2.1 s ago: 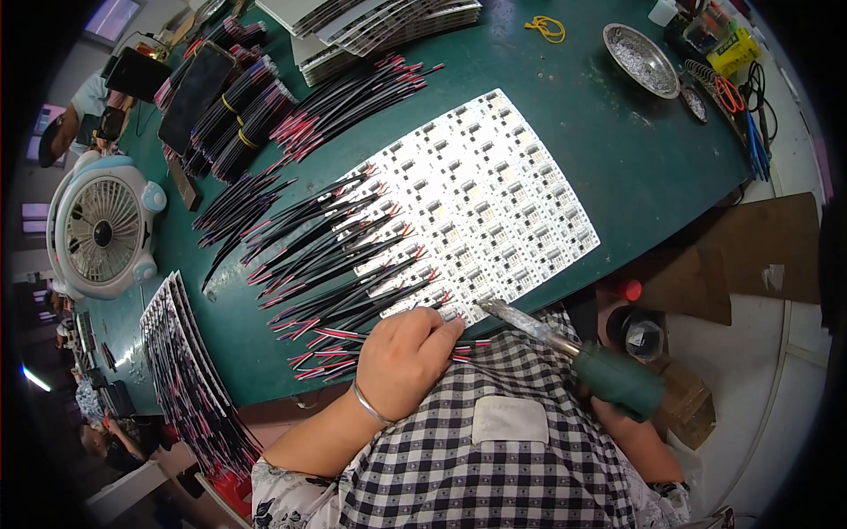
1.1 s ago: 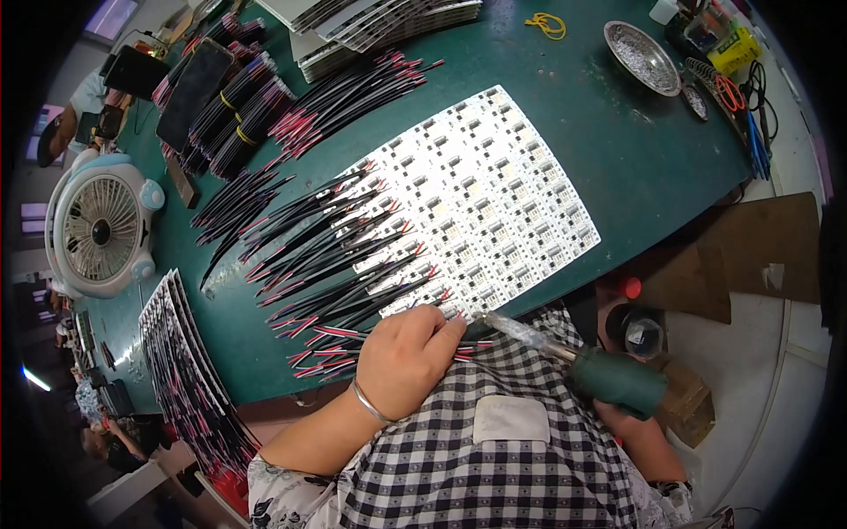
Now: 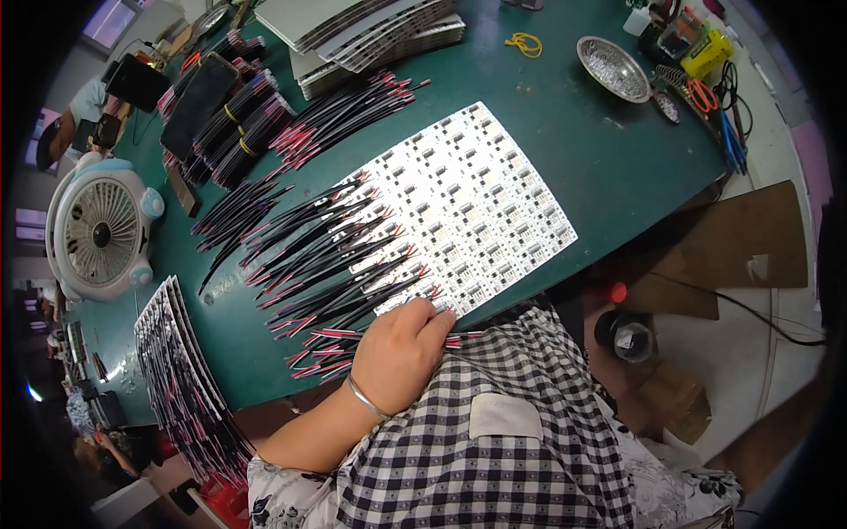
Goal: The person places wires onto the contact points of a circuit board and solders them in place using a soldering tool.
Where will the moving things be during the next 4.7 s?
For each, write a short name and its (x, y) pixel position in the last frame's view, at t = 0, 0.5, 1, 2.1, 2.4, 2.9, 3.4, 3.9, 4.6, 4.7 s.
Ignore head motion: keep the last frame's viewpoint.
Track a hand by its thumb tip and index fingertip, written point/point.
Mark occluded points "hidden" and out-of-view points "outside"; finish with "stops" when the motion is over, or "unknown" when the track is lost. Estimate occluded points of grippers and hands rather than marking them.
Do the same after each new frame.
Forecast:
green soldering gun: hidden hidden hidden (687, 176) (661, 151) (628, 138) (472, 151) (568, 55) (624, 164) (590, 190)
black wire with red and white ends: (459, 336) (170, 250) hidden (305, 115) stops
bunch of black wires with blue ends: (236, 212) (236, 212) (236, 212) (141, 263) (169, 270) (168, 259) (384, 258) (265, 223) (306, 200) (311, 202)
left hand: (430, 344)/(451, 315) (200, 197)/(202, 184) (351, 111)/(349, 92) (136, 255)/(137, 243) (152, 251)/(131, 255) (149, 255)/(150, 241) (419, 262)/(436, 274) (294, 222)/(295, 212) (346, 196)/(349, 178) (345, 201)/(352, 181)

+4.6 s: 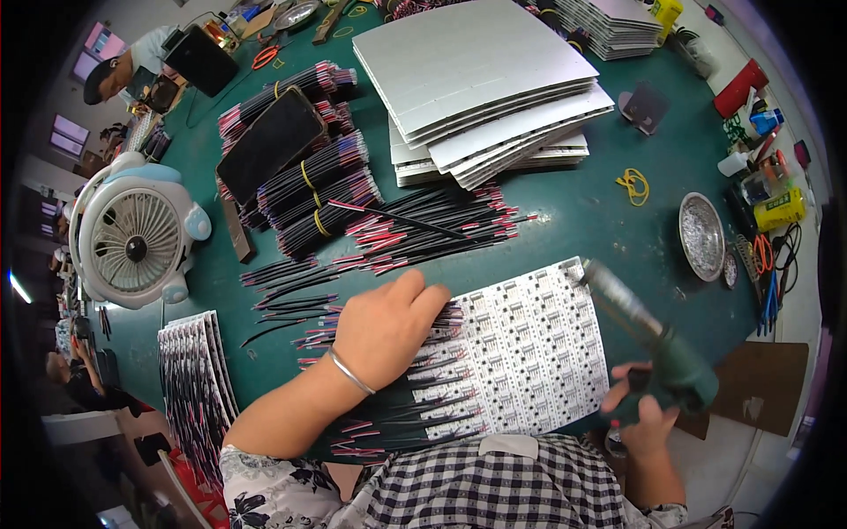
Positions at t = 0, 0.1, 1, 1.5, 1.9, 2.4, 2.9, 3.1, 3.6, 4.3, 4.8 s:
green soldering gun: (674, 361) (638, 371) (579, 387) (571, 385) (582, 388) (572, 388) (607, 376) (604, 383) (579, 402) (583, 406) (574, 405)
bunch of black wires with blue ends: (390, 331) (392, 328) (402, 328) (400, 321) (401, 318) (402, 317) (401, 327) (398, 351) (404, 350) stops
left hand: (425, 318)/(432, 304) (420, 318)/(433, 303) (437, 329)/(454, 309) (435, 322)/(451, 306) (433, 324)/(449, 308) (437, 328)/(450, 314) (439, 337)/(458, 316) (431, 351)/(443, 332) (441, 350)/(456, 327) stops
right hand: (645, 403)/(640, 360) (619, 407)/(612, 367) (550, 420)/(549, 398) (550, 417)/(547, 392) (558, 413)/(557, 397) (552, 413)/(551, 393) (578, 409)/(569, 371) (574, 412)/(570, 388) (552, 441)/(560, 406) stops

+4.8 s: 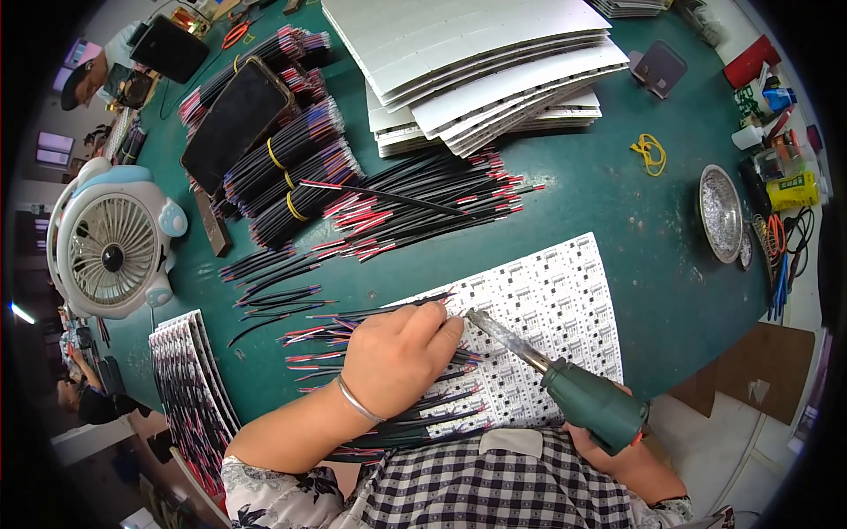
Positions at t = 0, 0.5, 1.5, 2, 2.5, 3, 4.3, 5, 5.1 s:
green soldering gun: (585, 397) (624, 389) (592, 407) (600, 412) (588, 414) (627, 424) (595, 434) (608, 440) (609, 442)
bunch of black wires with blue ends: (400, 346) (399, 390) (407, 374) (407, 371) (408, 374) (409, 406) (411, 391) (408, 401) (407, 404)
left hand: (439, 343)/(455, 324) (429, 375)/(449, 345) (450, 362)/(463, 338) (446, 360)/(462, 340) (448, 364)/(466, 342) (445, 395)/(464, 369) (451, 373)/(467, 361) (448, 385)/(466, 369) (446, 390)/(462, 374)
right hand: (557, 439)/(567, 396) (589, 424)/(587, 373) (563, 441)/(569, 411) (568, 439)/(566, 421) (567, 443)/(576, 407) (586, 447)/(592, 401) (558, 449)/(569, 417) (574, 452)/(569, 427) (577, 451)/(569, 429)

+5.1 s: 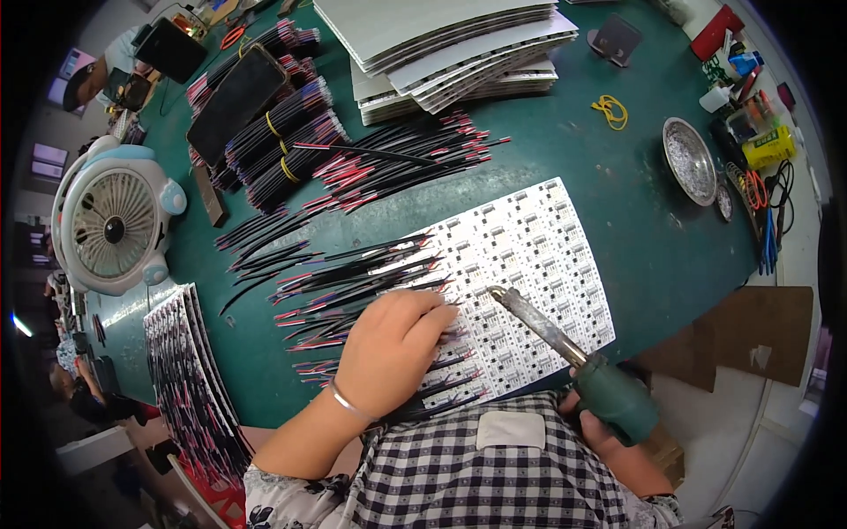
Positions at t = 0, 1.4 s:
green soldering gun: (609, 393) (591, 403)
right hand: (575, 404)/(565, 385) (557, 421)/(571, 380)

